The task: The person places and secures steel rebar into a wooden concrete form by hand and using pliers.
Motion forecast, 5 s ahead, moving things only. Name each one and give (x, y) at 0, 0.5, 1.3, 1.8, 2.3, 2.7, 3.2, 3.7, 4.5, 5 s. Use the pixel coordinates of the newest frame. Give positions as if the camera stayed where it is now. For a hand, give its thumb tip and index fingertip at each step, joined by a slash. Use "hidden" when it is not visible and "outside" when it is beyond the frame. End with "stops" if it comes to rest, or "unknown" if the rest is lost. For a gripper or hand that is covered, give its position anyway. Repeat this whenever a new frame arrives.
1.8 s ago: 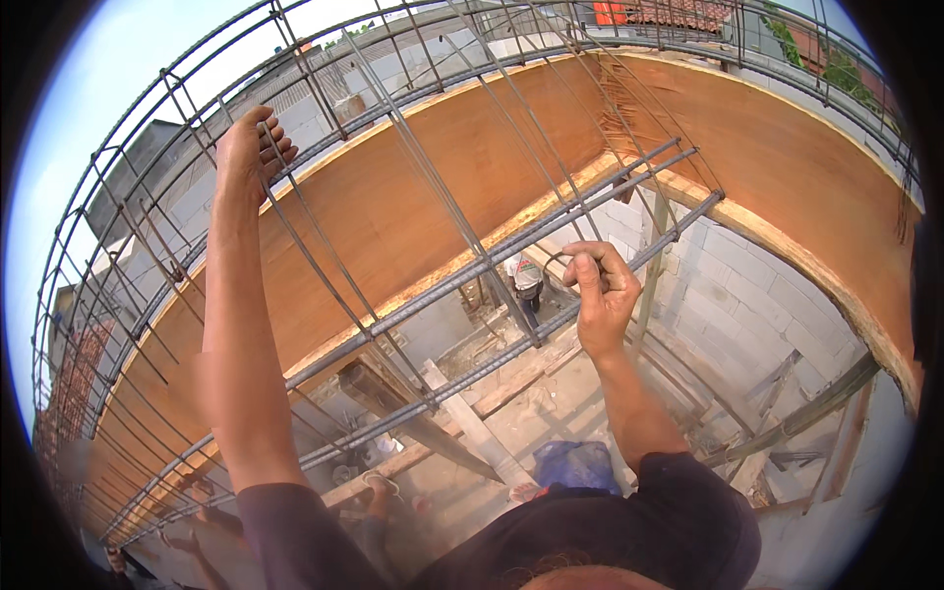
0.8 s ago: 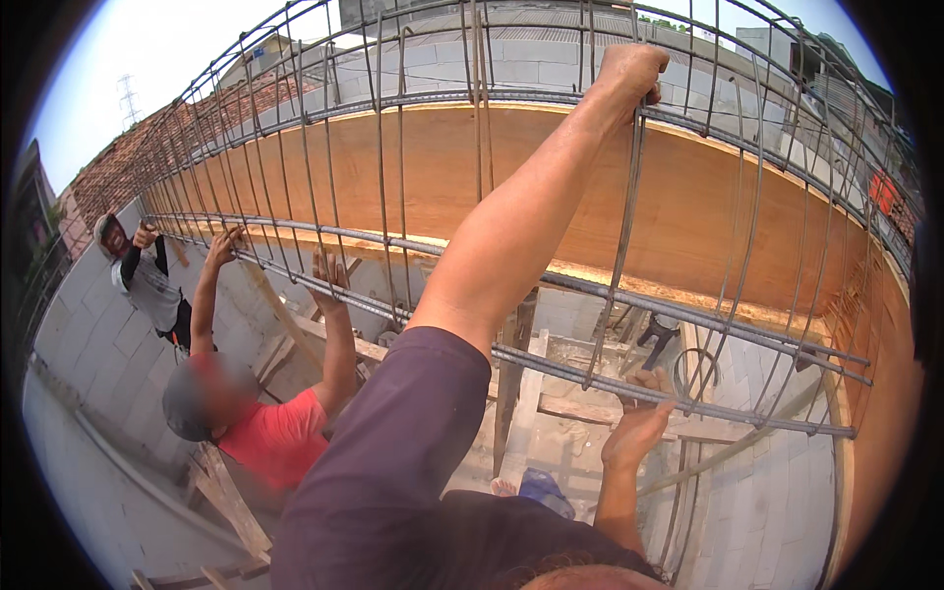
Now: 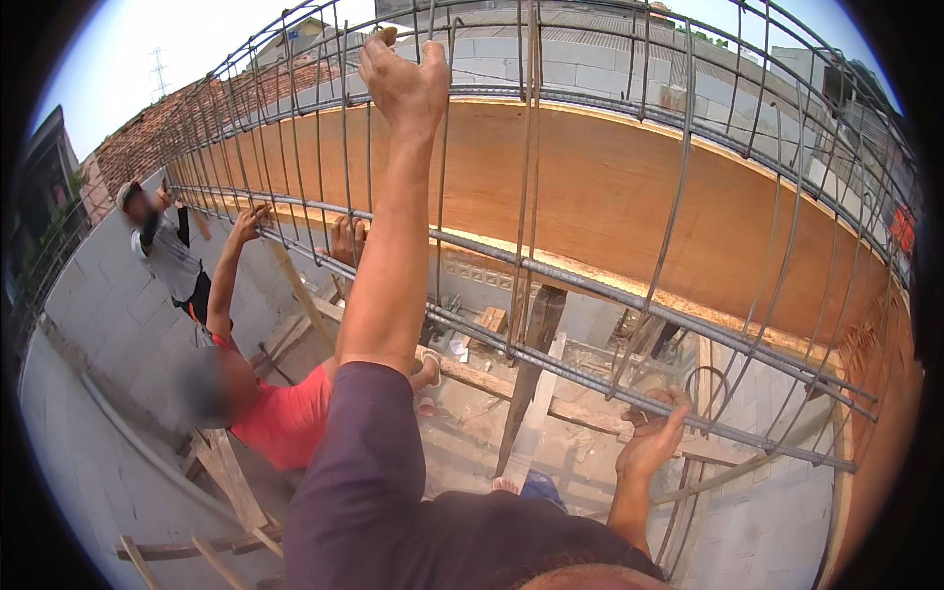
long steel rebar cage: (575, 236) (579, 232) (568, 233) (576, 231) (576, 228) (571, 241) (608, 235) (625, 241) (673, 243) (671, 236)
left hand: (425, 21)/(399, 25) (449, 2)/(465, 42) (422, 34)/(419, 48) (472, 65)/(472, 92) (448, 69)/(446, 86) (563, 96)/(532, 84) (552, 92)/(549, 107) (718, 135)/(707, 151) (706, 113)/(673, 87) (778, 108)/(758, 43)
right hand: (691, 407)/(675, 385) (694, 411)/(678, 388) (699, 408)/(683, 386) (701, 410)/(685, 389) (692, 409)/(676, 388) (699, 406)/(681, 386) (689, 410)/(672, 390) (688, 409)/(671, 391) (675, 441)/(665, 438) (805, 177)/(787, 191)

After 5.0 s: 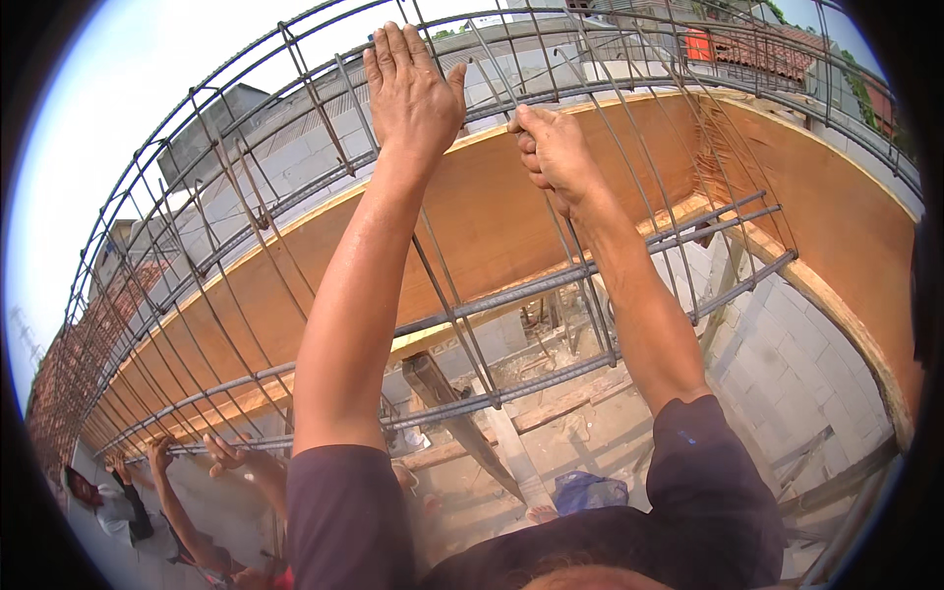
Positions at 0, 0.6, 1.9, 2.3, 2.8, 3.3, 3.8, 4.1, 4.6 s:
long steel rebar cage: (435, 251) (453, 254) (469, 231) (457, 245) (448, 232) (381, 279) (387, 289) (408, 271) (373, 256)
left hand: (456, 65)/(407, 27) (488, 73)/(422, 37) (475, 72)/(410, 55) (463, 63)/(413, 51) (444, 64)/(411, 53) (490, 60)/(441, 34) (480, 57)/(435, 24) (474, 68)/(435, 34) (327, 88)/(322, 63)
right hand: (516, 100)/(509, 126) (546, 85)/(564, 72) (660, 320)/(652, 342) (653, 260)/(656, 270) (598, 288)/(616, 309) (621, 280)/(633, 298) (612, 277)/(627, 293) (612, 275)/(631, 286) (487, 137)/(485, 143)

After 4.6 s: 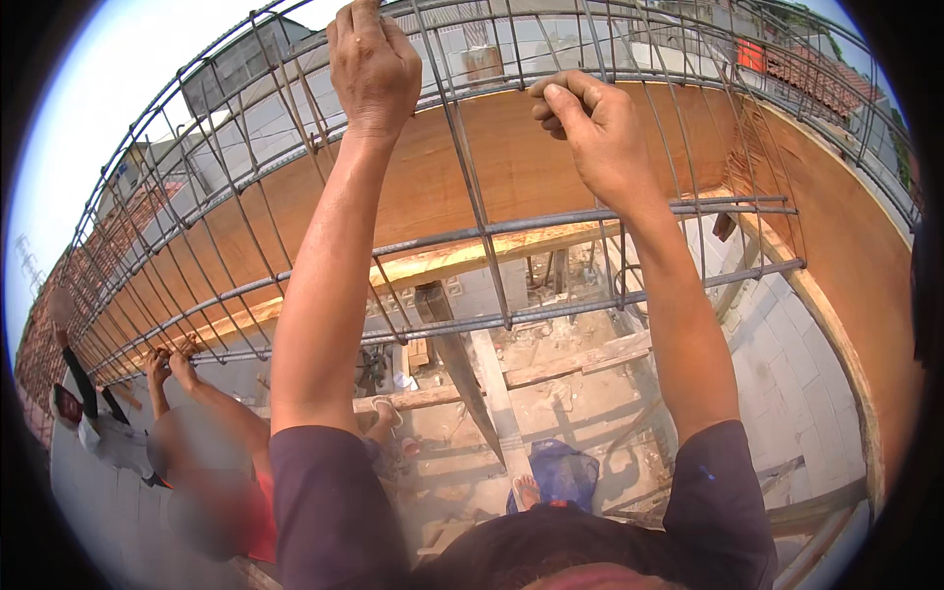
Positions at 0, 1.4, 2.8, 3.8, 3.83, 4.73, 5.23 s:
long steel rebar cage: (420, 184) (433, 192) (432, 206) (423, 204) (423, 203) (433, 197) (435, 200)
left hand: (400, 22)/outside (397, 36)/(373, 37) (408, 26)/(381, 33) (409, 27)/(379, 39) (409, 27)/(378, 39) (391, 56)/(368, 49) (405, 33)/(362, 38)
right hand: (550, 95)/(544, 99) (573, 107)/(573, 124) (419, 34)/(422, 44) (421, 45)/(425, 44) (421, 45)/(425, 43) (535, 25)/(547, 33) (534, 19)/(544, 29)

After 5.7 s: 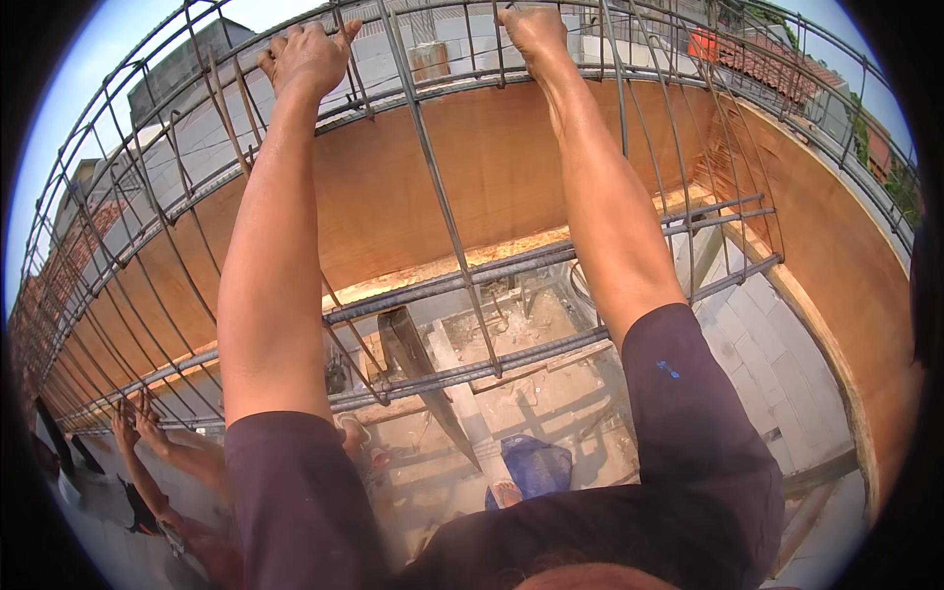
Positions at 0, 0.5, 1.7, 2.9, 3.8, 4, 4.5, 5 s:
long steel rebar cage: (398, 214) (396, 218) (425, 205) (416, 219) (428, 210) (421, 214) (438, 209) (442, 201)
left hand: (360, 25)/(318, 37) (339, 41)/(331, 36) (468, 24)/(459, 1) (449, 25)/outside (438, 23)/(438, 19) (428, 21)/(426, 24) (458, 0)/outside outside
right hand: (499, 19)/(510, 28) (486, 12)/(499, 16) (499, 19)/(510, 19) (488, 18)/(490, 22) (644, 261)/(659, 234) (613, 301)/(650, 259) (556, 38)/(569, 23) (506, 15)/(513, 27)

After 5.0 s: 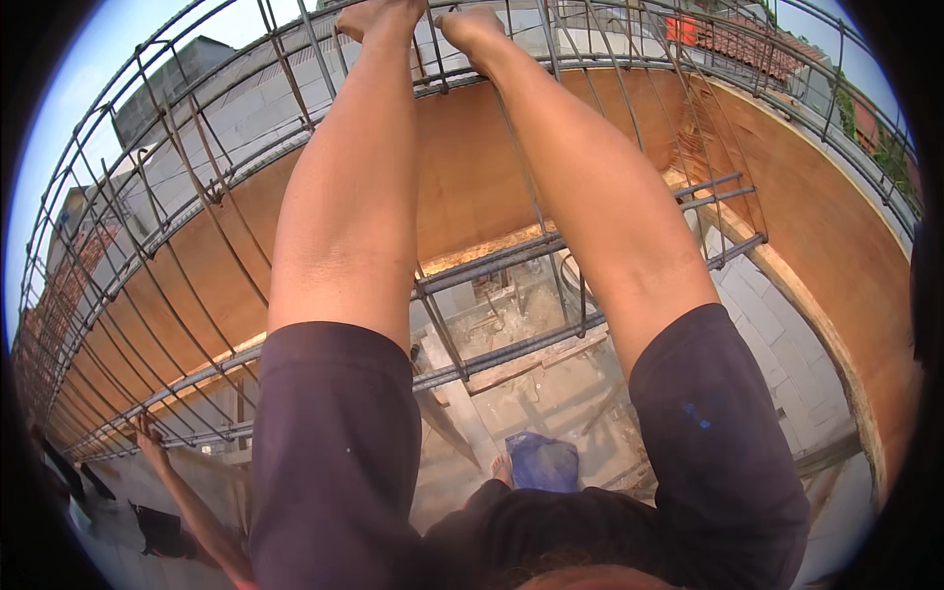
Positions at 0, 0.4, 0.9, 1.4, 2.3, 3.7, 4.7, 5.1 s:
long steel rebar cage: (398, 214) (405, 219) (420, 228) (406, 223) (434, 222) (418, 221) (415, 211) (427, 195)
left hand: outside outside outside outside outside outside (400, 2)/(378, 27) outside/(378, 22)
right hand: (442, 20)/(452, 32) (430, 24)/(450, 33) (430, 21)/(437, 34) (424, 21)/(430, 32) (432, 15)/(440, 19) (670, 340)/(696, 322) (725, 301)/(729, 288) (655, 284)/(621, 257)

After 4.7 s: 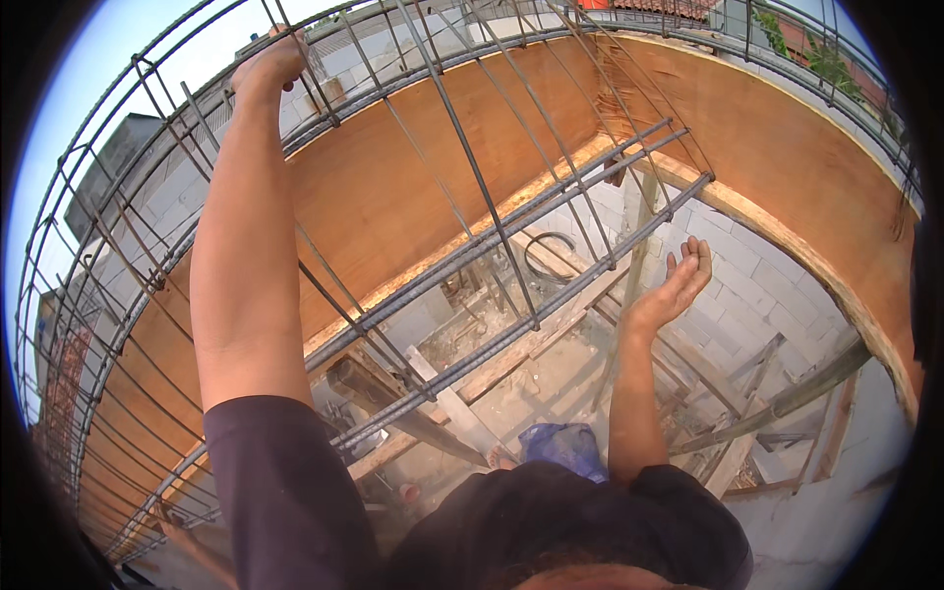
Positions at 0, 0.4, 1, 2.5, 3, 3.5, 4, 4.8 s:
long steel rebar cage: (361, 236) (363, 219) (355, 216) (373, 222) (350, 245) stops
left hand: (303, 34)/(289, 64) (315, 16)/(287, 59) (334, 31)/(298, 40) (336, 34)/(303, 19) (330, 38)/(293, 42) (343, 27)/(297, 50) (339, 62)/(289, 75) (331, 80)/(292, 78)
right hand: (690, 255)/(693, 240) (615, 254)/(575, 234) (524, 43)/(514, 54) (513, 12)/(500, 10) (421, 26)/(433, 39) (447, 18)/(439, 26) (439, 14)/(452, 24) (442, 21)/(455, 28)

